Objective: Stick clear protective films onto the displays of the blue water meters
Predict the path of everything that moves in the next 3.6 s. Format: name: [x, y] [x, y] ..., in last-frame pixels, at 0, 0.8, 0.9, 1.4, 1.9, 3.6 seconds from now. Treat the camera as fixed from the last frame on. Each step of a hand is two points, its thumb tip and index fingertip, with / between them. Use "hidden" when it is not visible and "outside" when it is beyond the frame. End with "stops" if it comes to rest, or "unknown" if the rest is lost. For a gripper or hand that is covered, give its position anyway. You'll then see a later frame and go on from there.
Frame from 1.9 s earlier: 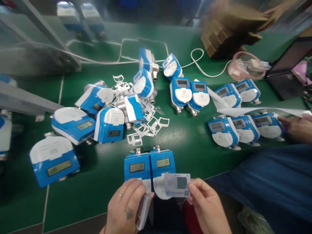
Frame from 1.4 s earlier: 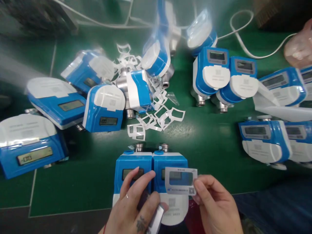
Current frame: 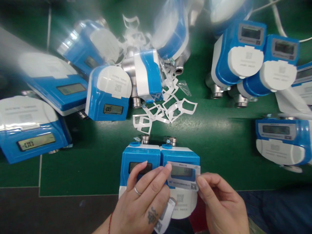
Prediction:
stack of clear display films: [165, 216] [165, 214] [166, 213] [165, 215] [167, 214] outside
clear display film with printed border: [183, 176] [184, 175] [183, 175] [183, 174] [184, 174] [258, 111]
left hand: [171, 196]/[169, 192] [165, 192]/[169, 192] [166, 192]/[170, 191] [172, 194]/[169, 191] [172, 194]/[170, 191] [154, 227]/[165, 207]
right hand: [196, 180]/[198, 185] [196, 179]/[198, 184] [197, 179]/[197, 184] [196, 174]/[197, 183] [196, 171]/[198, 184] [274, 128]/[270, 123]

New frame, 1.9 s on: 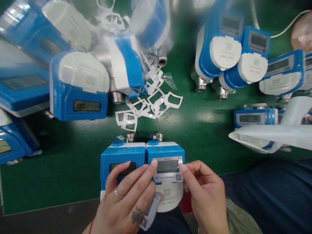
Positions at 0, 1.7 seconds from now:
stack of clear display films: [152, 211] outside
clear display film with printed border: [168, 169] [235, 102]
left hand: [157, 191]/[156, 188] [133, 232]/[149, 205]
right hand: [181, 165]/[183, 177] [248, 117]/[245, 113]

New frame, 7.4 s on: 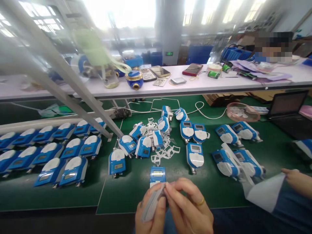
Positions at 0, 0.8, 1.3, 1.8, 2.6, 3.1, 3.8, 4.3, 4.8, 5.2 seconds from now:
stack of clear display films: [153, 201] [132, 204] [128, 181] [138, 170] [141, 170] [139, 179] [150, 172] [144, 175] stops
clear display film with printed border: hidden hidden hidden hidden hidden [176, 178] [176, 175] [162, 177] [161, 178] [160, 176]
white film backing frame: hidden hidden [128, 204] [153, 166] hidden hidden hidden hidden hidden hidden
left hand: [160, 197]/[162, 187] [133, 198]/[141, 187] [120, 171]/[135, 172] [139, 162]/[141, 162] [143, 164]/[147, 167] [145, 176]/[143, 177] [156, 171]/[152, 168] [150, 172]/[149, 172] stops
right hand: [172, 192]/[167, 187] [151, 192]/[142, 191] [136, 228]/outside [159, 161]/[158, 163] [141, 173]/[143, 176] [181, 180]/[182, 185] [180, 176]/[178, 178] [166, 179]/[168, 180] [164, 180]/[167, 180] [162, 177]/[165, 180]

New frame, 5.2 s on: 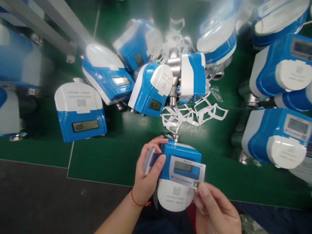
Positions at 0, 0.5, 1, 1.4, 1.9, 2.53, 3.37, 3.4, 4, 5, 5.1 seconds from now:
stack of clear display films: [151, 161] [176, 225] [177, 225] [140, 166] [148, 158] [148, 159] [151, 158] [151, 158] [151, 158] [151, 155] [151, 154]
clear display film with printed border: [187, 172] [192, 184] [194, 187] [196, 167] [186, 170] [185, 169] [185, 169] [185, 169] [184, 168] stops
left hand: [161, 157]/[160, 156] [182, 193]/[186, 199] [176, 198]/[182, 201] [154, 161]/[152, 160] [164, 157]/[160, 155] [164, 157]/[162, 156] [171, 156]/[163, 154] [171, 156]/[164, 153] [171, 157]/[164, 154] [171, 155]/[164, 150] [169, 153]/[163, 149]
right hand: [199, 186]/[201, 185] [201, 201]/[202, 195] [202, 197]/[204, 194] [211, 174]/[208, 176] [200, 177]/[199, 176] [199, 177]/[198, 177] [198, 177]/[199, 178] [198, 177]/[199, 178] [198, 177]/[198, 179] [195, 171]/[195, 177] [195, 171]/[195, 177]

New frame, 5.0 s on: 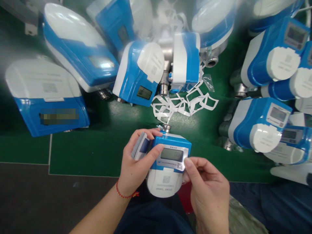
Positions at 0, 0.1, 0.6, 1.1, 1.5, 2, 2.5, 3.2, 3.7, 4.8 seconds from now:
stack of clear display films: [140, 146] [140, 146] [139, 146] [139, 149] [141, 151] [146, 154] [146, 156] [145, 176] [209, 152] [150, 163]
clear display film with printed border: [278, 115] [278, 115] [278, 115] [278, 115] [278, 115] [278, 115] [278, 115] [278, 115] [284, 132] outside
clear display film with printed border: [173, 157] [173, 157] [173, 157] [173, 157] [173, 157] [176, 156] [180, 163] [193, 169] [285, 152] [281, 117]
blue and white water meter: [260, 125] [260, 125] [260, 125] [260, 125] [260, 125] [260, 125] [260, 125] [260, 125] [269, 142] [296, 149]
blue and white water meter: [168, 165] [169, 165] [168, 165] [168, 166] [169, 165] [171, 165] [173, 171] [178, 175] [253, 160] [260, 130]
left hand: [162, 145]/[154, 141] [160, 144]/[153, 140] [155, 143]/[153, 142] [155, 143]/[153, 142] [163, 151]/[155, 144] [164, 153]/[157, 146] [164, 153]/[158, 150] [169, 181]/[153, 167] [235, 159]/[210, 149] [160, 153]/[158, 145]
right hand: [185, 160]/[185, 165] [185, 160]/[185, 165] [185, 159]/[186, 165] [185, 159]/[186, 166] [185, 160]/[186, 167] [185, 159]/[194, 168] [190, 149]/[184, 133] [251, 167]/[278, 163] [253, 153]/[280, 142] [247, 182]/[246, 158]

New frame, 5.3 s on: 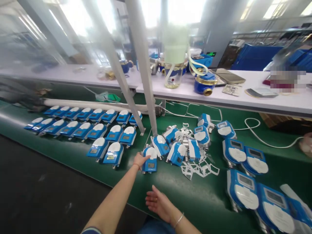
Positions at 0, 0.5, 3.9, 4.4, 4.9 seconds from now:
stack of clear display films: [160, 195] [135, 195] [147, 177] [155, 185] [154, 183]
blue and white water meter: [150, 159] [149, 180] [204, 207] stops
blue and white water meter: [176, 153] [176, 153] [155, 183] [165, 193] [164, 191]
left hand: [143, 149]/[141, 148] [144, 190]/[140, 191] [152, 175]/[153, 175] [161, 183]/[161, 184] [159, 180]/[158, 180]
right hand: [152, 187]/[147, 196] [153, 176]/[149, 180] unknown

